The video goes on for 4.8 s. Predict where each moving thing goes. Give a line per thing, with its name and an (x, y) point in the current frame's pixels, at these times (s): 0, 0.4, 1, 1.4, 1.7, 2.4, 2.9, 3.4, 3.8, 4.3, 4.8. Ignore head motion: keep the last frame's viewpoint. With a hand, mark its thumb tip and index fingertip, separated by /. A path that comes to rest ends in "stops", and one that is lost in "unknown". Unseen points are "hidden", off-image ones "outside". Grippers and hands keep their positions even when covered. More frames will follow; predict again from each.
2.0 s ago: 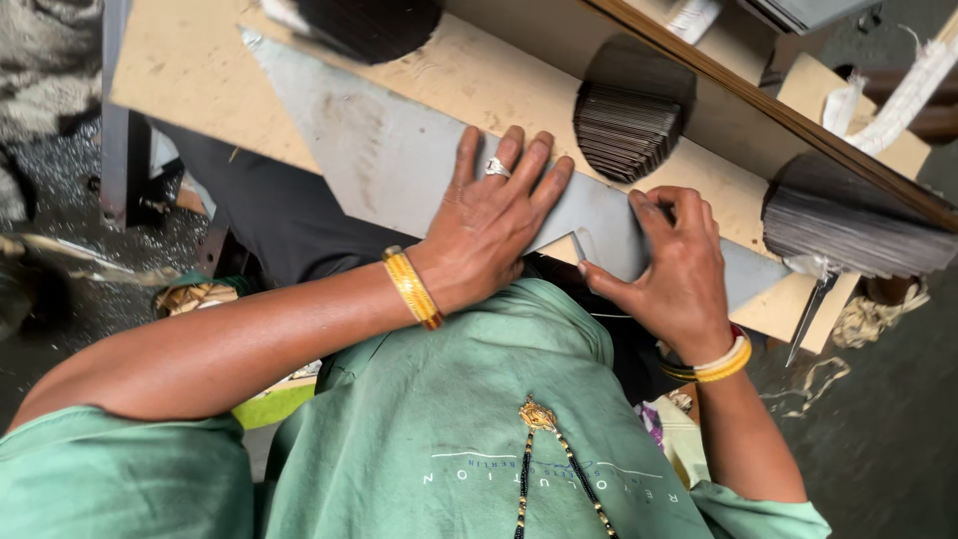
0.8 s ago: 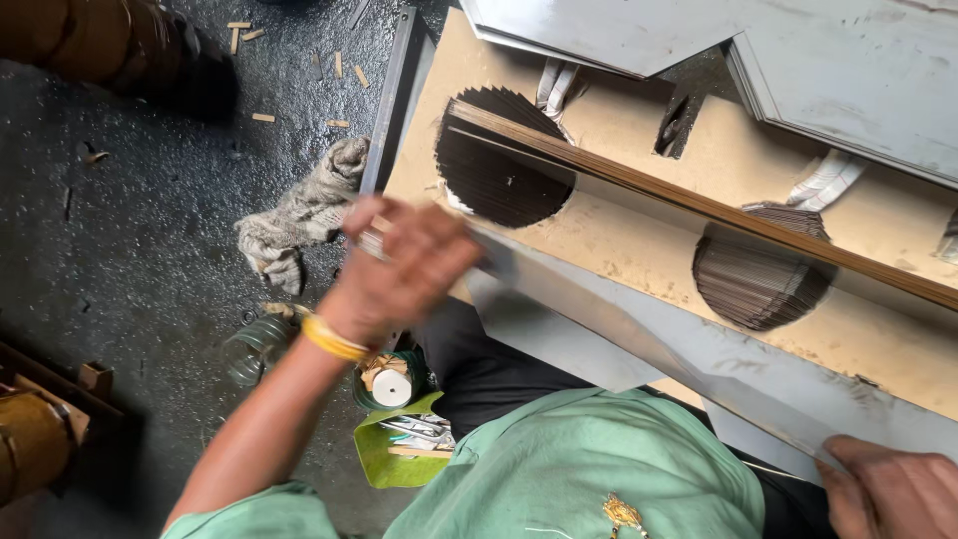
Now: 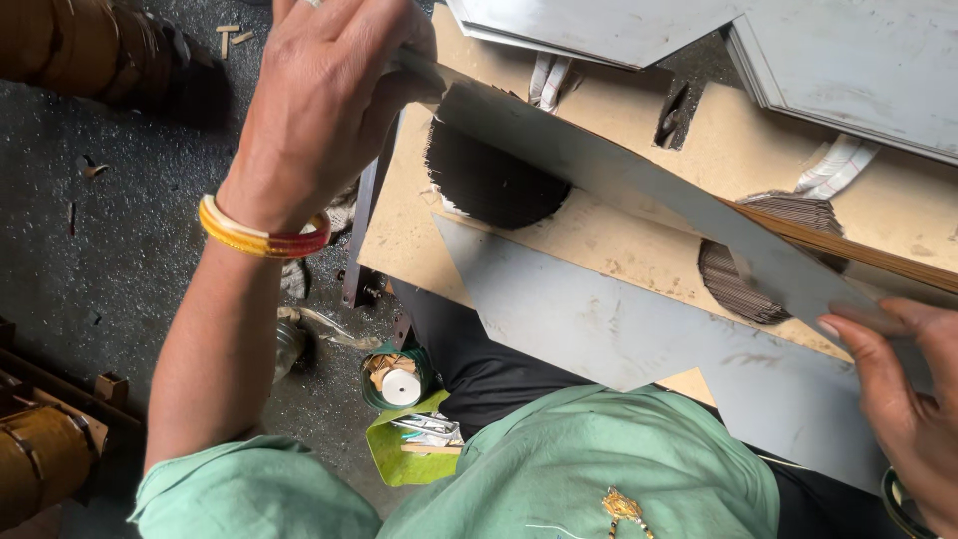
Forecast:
notched grey steel sheet: (681, 202) (683, 216) (698, 217) (695, 228) (740, 245) (793, 263) (788, 258) (787, 260) (789, 270) (788, 263) (795, 270)
left hand: (409, 93)/(395, 73) (402, 93)/(387, 73) (400, 109)/(374, 100) (403, 123)/(380, 114) (414, 146)/(395, 135) (411, 156)/(408, 147) (416, 153)/(417, 146) (427, 156)/(423, 148) (419, 162)/(412, 155) (422, 157)/(414, 157) (426, 166)/(418, 159)
right hand: (844, 327)/(877, 321) (854, 336)/(873, 313) (874, 330)/(882, 321) (884, 319)/(909, 305) (911, 314)/(949, 315) (951, 335)/outside (940, 335)/outside (950, 333)/outside (938, 342)/outside (941, 334)/outside (941, 334)/outside

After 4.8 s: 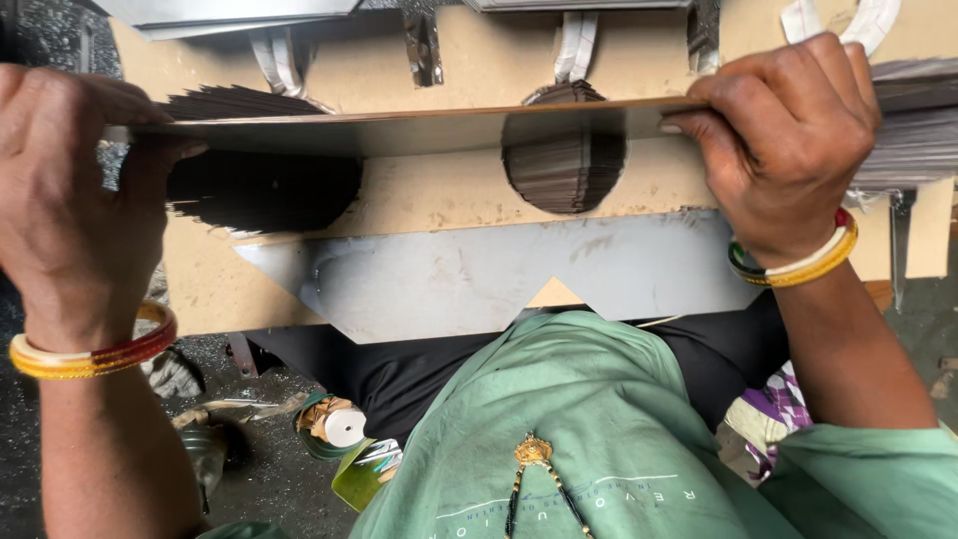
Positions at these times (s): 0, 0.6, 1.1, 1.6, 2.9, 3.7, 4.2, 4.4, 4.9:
notched grey steel sheet: (557, 123) (523, 126) (546, 112) (617, 123) (630, 93) (624, 93) (626, 91) (626, 91) (518, 100)
knife with tape-wrapped handle: (900, 232) (900, 232) (900, 232) (900, 232) (804, 160) (799, 159) (762, 202) (837, 232) (588, 211)
left hand: (165, 170)/(139, 163) (133, 153)/(94, 123) (541, 101)/(553, 53) (526, 113)/(512, 120) (561, 97)/(547, 89) (563, 94)/(542, 92) (560, 99)/(543, 97) (561, 90)/(552, 88) (217, 105)/(208, 78)
right hand: (695, 132)/(713, 121) (712, 127)/(726, 113) (696, 106)/(708, 103) outside (773, 155)/(817, 129) (774, 145)/(805, 132) (739, 193)/(781, 183) (823, 219)/(866, 215) (567, 220)/(584, 203)

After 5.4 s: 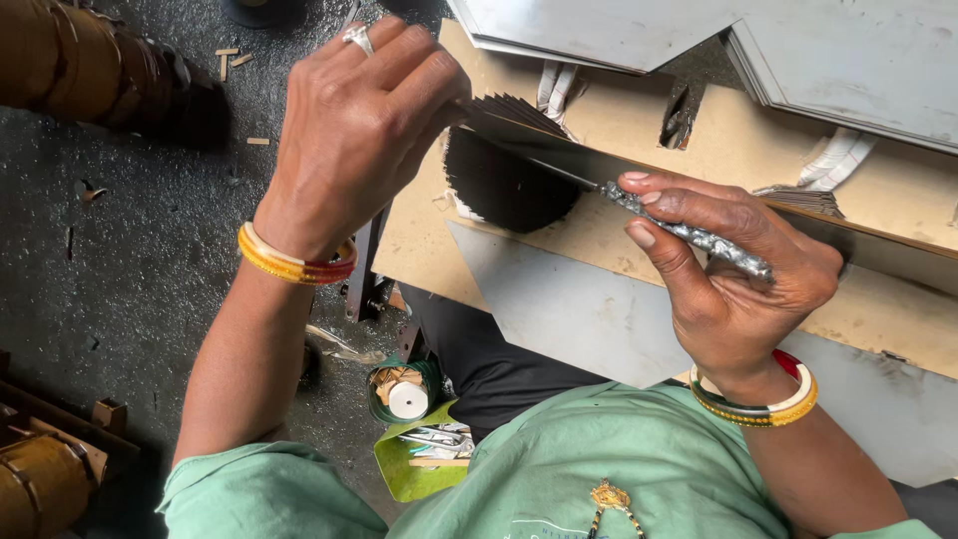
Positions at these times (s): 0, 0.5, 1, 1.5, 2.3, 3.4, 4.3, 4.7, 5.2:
notched grey steel sheet: (748, 210) (730, 187) (733, 149) (732, 171) (715, 181) (828, 262) (813, 246) (813, 246) hidden
knife with tape-wrapped handle: (651, 213) (614, 196) (608, 181) (531, 231) (492, 253) hidden hidden hidden outside
left hand: (457, 109)/(427, 101) (459, 101)/(426, 96) (461, 80)/(442, 59) (442, 103)/(426, 90) (425, 107)/(422, 90) (560, 199)/(619, 70) (626, 200)/(638, 109) (669, 215)/(719, 92) (700, 386)/(773, 339)
right hand: (630, 214)/(650, 198) (584, 186)/(604, 164) (579, 166)/(601, 136) (530, 220)/(524, 193) (485, 266)/(486, 238) outside outside outside (842, 415)/outside

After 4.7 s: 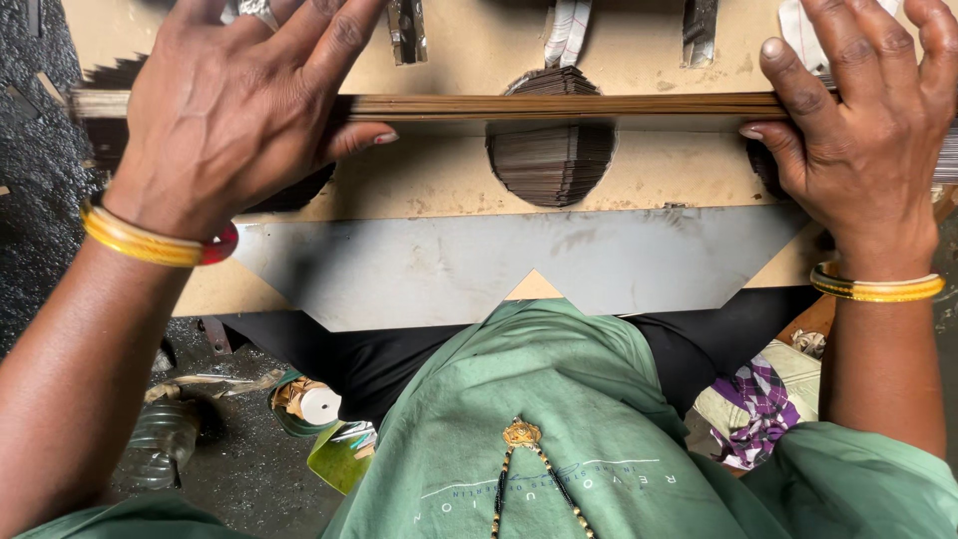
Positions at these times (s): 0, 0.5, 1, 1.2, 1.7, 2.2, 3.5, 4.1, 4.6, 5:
notched grey steel sheet: (533, 241) (533, 241) (514, 300) (494, 301) (577, 260) (591, 159) (572, 123) (560, 118) hidden hidden
left hand: (395, 132)/outside (505, 290)/(532, 225) (486, 363)/(483, 281) (444, 314)/(459, 287) (486, 296)/(510, 260) (649, 151)/(677, 116) (599, 100)/(653, 37) (588, 174)/outside (363, 44)/outside (344, 23)/outside
right hand: (759, 136)/(773, 59) (625, 268)/(730, 189) (556, 347)/(618, 268) (588, 294)/(592, 282) (902, 267)/(901, 265) outside (935, 143)/outside (790, 187)/(953, 33) (609, 65)/outside (611, 31)/outside

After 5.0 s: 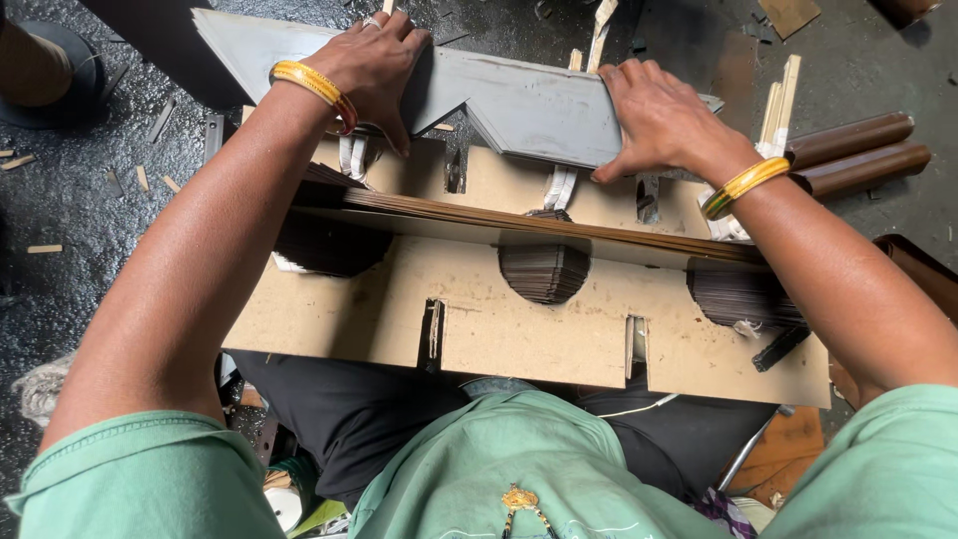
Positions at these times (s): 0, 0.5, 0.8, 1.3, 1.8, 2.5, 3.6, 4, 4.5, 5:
stack of notched grey steel sheets: (470, 78) (466, 79) (457, 66) (488, 220) (523, 355) (537, 335) (552, 343) (528, 323) stops
notched grey steel sheet: hidden hidden hidden hidden hidden hidden (552, 339) (532, 368) (494, 253) (482, 217)
left hand: (411, 162)/(439, 19) (409, 177)/(432, 21) (409, 179)/(430, 10) (379, 298)/(444, 187) (458, 437)/(508, 347) (517, 386)/(516, 287) (514, 400)/(544, 323) (457, 347)/(493, 331) (255, 161)/(234, 151) (222, 153)/(210, 143)
right hand: (584, 190)/(590, 55) (583, 185)/(605, 71) (607, 174)/(632, 35) (690, 350)/(770, 221) (666, 451)/(676, 341) (568, 378)/(594, 308) (566, 396)/(609, 331) (634, 399)/(636, 385) (645, 345)/(643, 328) (609, 280)/(616, 279)

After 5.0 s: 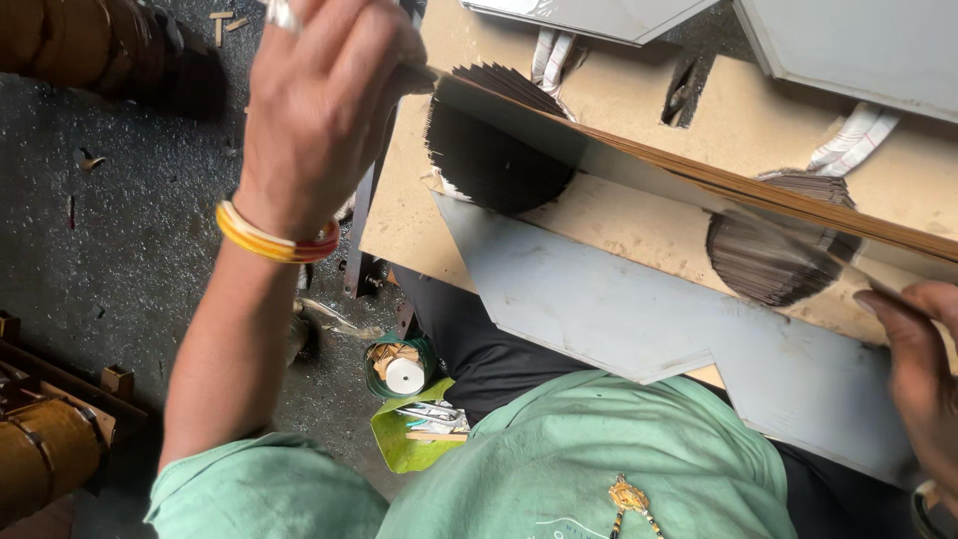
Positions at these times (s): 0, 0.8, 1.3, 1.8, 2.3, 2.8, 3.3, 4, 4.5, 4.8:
stack of notched grey steel sheets: (721, 329) (721, 329) (721, 329) (721, 329) (721, 329) (721, 329) (721, 329) (724, 351) stops
notched grey steel sheet: (718, 202) (729, 205) (815, 234) (810, 238) (805, 244) (805, 248) (806, 243) hidden hidden hidden
left hand: (405, 85)/(393, 74) (399, 106)/(379, 89) (425, 139)/(421, 130) (436, 134)/(434, 131) (432, 138)/(432, 141) (486, 158)/(489, 149) (517, 151)/(536, 145) (673, 401)/(699, 304) (678, 402)/(705, 311) (673, 409)/(698, 305)
right hand: (873, 309)/(886, 309) (906, 281)/(916, 293) outside (942, 297)/outside (940, 284)/outside outside outside (733, 427)/(817, 352) (742, 432)/(846, 360) (737, 429)/(818, 353)

